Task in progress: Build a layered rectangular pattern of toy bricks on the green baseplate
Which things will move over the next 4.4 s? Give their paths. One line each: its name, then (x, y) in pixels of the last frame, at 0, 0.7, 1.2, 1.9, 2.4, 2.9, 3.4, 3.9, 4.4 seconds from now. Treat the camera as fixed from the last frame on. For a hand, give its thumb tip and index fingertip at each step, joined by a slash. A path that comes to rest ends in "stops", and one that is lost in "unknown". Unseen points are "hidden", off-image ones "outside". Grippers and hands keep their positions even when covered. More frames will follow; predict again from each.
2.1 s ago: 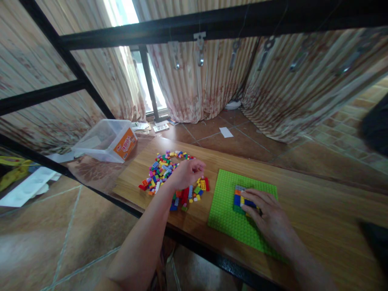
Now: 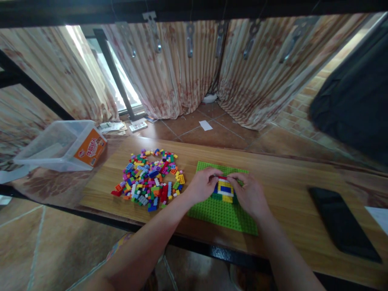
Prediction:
left hand: (217, 178)/(224, 177) (216, 179)/(224, 178) (216, 180)/(224, 181) (217, 185)/(224, 185) (216, 182)/(224, 180) (174, 177)/(180, 176) (170, 194)/(172, 186) (165, 185)/(170, 185) (168, 195)/(172, 186)

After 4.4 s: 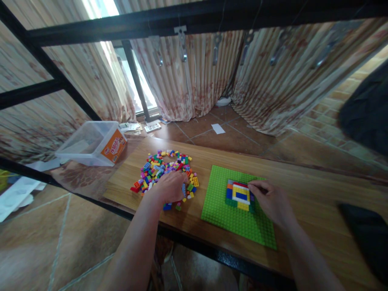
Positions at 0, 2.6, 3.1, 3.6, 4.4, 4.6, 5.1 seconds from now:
left hand: (182, 196)/(187, 188) (149, 176)/(156, 174) (133, 168)/(140, 162) (161, 169)/(167, 167) (234, 189)/(233, 190) (232, 187)/(232, 185) (231, 186)/(228, 184)

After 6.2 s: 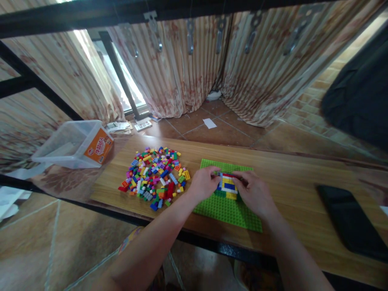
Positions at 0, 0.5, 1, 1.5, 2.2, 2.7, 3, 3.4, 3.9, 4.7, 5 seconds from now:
long light blue brick: (173, 179) (173, 179) (173, 179) hidden hidden (193, 165) (222, 174) (249, 175) (240, 180) (239, 184) (239, 184)
left hand: (219, 178)/(222, 172) (219, 179)/(223, 174) (217, 178)/(222, 175) (168, 181)/(178, 179) (175, 175)/(176, 176) (192, 168)/(194, 170) (221, 178)/(226, 169) (216, 183)/(218, 170) (216, 188)/(220, 174) (217, 189)/(222, 179) (218, 190)/(222, 179)
right hand: (234, 178)/(231, 175) (232, 178)/(228, 177) (232, 179)/(230, 177) (232, 178)/(230, 177) (232, 179)/(230, 177) (236, 173)/(233, 172) (222, 184)/(218, 177) (250, 181)/(247, 182) (241, 181)/(241, 183) stops

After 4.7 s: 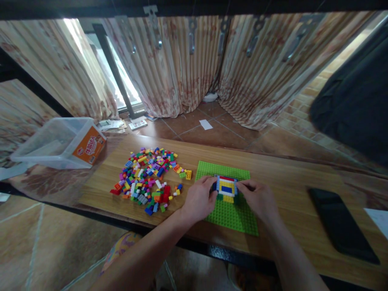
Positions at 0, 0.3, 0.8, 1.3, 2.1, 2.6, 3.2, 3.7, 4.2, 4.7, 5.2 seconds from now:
small yellow brick: hidden hidden hidden hidden hidden hidden hidden hidden (206, 190) (208, 195) (193, 192)
left hand: (214, 193)/(219, 182) (215, 193)/(219, 182) (213, 193)/(220, 182) (197, 180)/(202, 181) (173, 192)/(180, 191) (172, 192)/(177, 189) (171, 196)/(175, 198) (176, 188)/(178, 190) (201, 195)/(202, 197) (209, 200)/(206, 201) (176, 167)/(172, 168)
right hand: (237, 183)/(235, 186) (237, 184)/(235, 188) (236, 184)/(235, 189) (243, 177)/(241, 184) (237, 181)/(236, 185) (237, 181)/(236, 185) (234, 182)/(233, 185) (233, 182)/(233, 185) (220, 190)/(218, 184) (210, 192)/(207, 193) (194, 194)/(188, 191)

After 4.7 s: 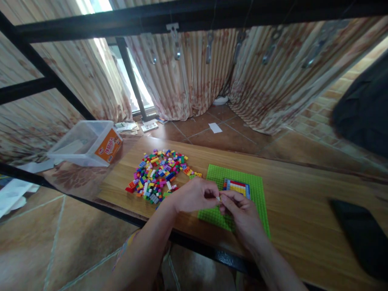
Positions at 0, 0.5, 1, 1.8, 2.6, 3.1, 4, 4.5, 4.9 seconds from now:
small yellow brick: (219, 198) (204, 194) (182, 192) hidden hidden hidden hidden hidden hidden
small white brick: hidden hidden hidden hidden hidden (207, 184) (222, 192) stops
left hand: (220, 203)/(216, 204) (188, 169)/(185, 169) (157, 155)/(153, 157) (163, 155)/(160, 156) (178, 159)/(175, 159) (183, 161)/(180, 161) (221, 194)/(224, 198) stops
right hand: (221, 195)/(217, 196) (205, 196)/(199, 193) (187, 192)/(182, 188) (187, 187)/(178, 186) (185, 186)/(179, 188) (210, 186)/(202, 182) (252, 203)/(247, 195) (252, 202)/(250, 193) (250, 199)/(251, 193)

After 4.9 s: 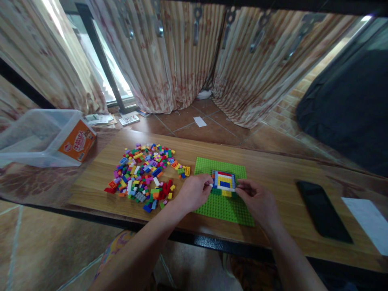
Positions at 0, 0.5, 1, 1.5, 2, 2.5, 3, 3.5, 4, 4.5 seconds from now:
left hand: (210, 187)/(213, 189) (210, 187)/(213, 190) (213, 187)/(217, 188) (214, 187)/(217, 187) (214, 185)/(219, 183) stops
right hand: (236, 188)/(235, 182) (234, 188)/(235, 183) (233, 188)/(235, 183) (234, 188)/(234, 184) (235, 186)/(233, 183) (235, 187)/(232, 184) (234, 187)/(231, 184) (241, 179)/(237, 180) (236, 179)/(232, 175) (231, 178)/(231, 174)

